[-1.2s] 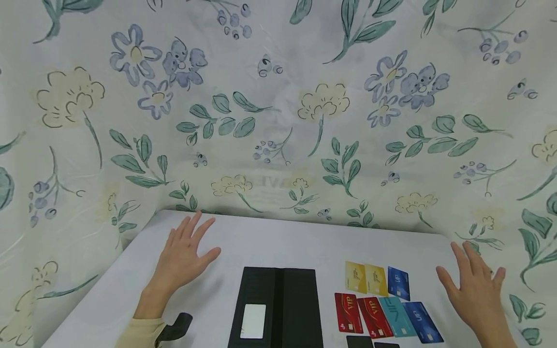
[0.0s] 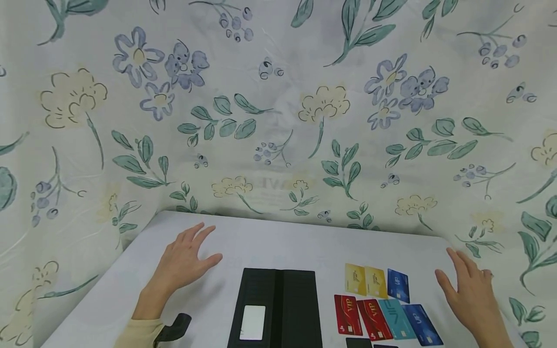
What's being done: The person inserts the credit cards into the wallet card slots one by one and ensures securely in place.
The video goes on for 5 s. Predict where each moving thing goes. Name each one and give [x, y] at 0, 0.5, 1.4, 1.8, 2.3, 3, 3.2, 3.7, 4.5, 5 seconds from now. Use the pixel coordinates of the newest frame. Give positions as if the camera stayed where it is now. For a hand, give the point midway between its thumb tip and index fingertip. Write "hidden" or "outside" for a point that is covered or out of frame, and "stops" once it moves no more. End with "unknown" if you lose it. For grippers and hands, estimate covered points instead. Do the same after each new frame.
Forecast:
left hand: [205, 240] [207, 245] [217, 254] unknown
right hand: [426, 257] [425, 256] [420, 256] [414, 257] [408, 258] [399, 259] [397, 261] [388, 263] [383, 261] [372, 265]

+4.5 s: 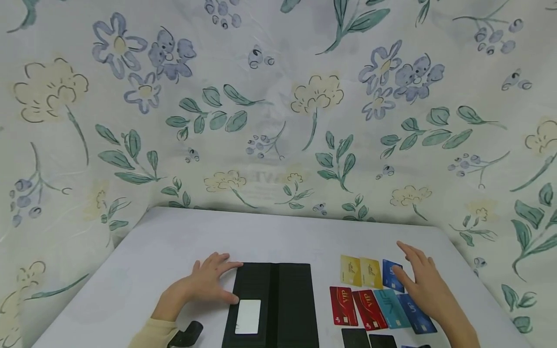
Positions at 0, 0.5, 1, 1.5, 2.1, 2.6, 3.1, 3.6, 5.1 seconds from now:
right hand: [377, 254] [367, 257] [358, 263] [355, 267] [341, 275] [336, 280] unknown

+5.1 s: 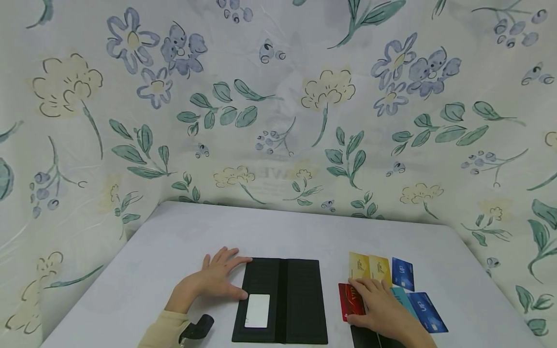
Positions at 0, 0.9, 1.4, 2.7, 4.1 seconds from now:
right hand: [332, 298] [332, 299] [334, 302] [334, 293] [336, 284]

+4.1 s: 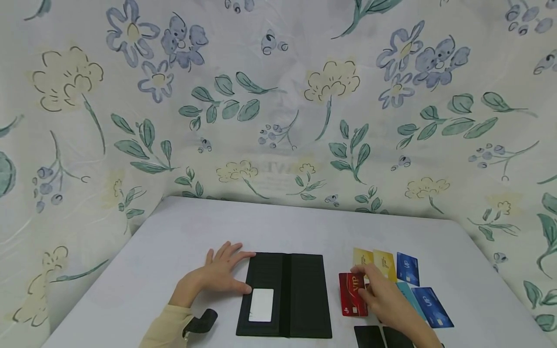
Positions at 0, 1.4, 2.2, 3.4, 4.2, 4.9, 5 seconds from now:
red VIP card: [353, 294] [354, 290] [351, 285] [335, 267] [321, 249] [307, 246] [306, 245]
right hand: [339, 279] [340, 274] [337, 269] [322, 253] [309, 237] [296, 233] [294, 232]

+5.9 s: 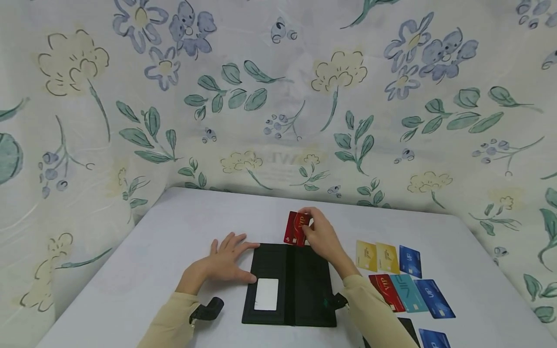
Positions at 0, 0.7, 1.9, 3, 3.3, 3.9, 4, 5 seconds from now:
red VIP card: [297, 229] [285, 229] [276, 233] [274, 239] [274, 241] stops
right hand: [287, 218] [277, 219] [265, 222] [262, 229] [262, 233] [262, 237] stops

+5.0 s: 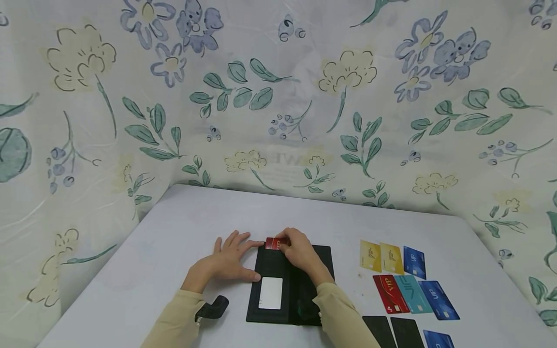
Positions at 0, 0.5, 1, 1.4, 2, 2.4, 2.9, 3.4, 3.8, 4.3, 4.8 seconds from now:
right hand: [265, 241] [264, 244] [264, 246] [265, 245] [266, 245] [267, 245] [270, 246] [279, 250] [286, 256] [307, 260] [331, 260]

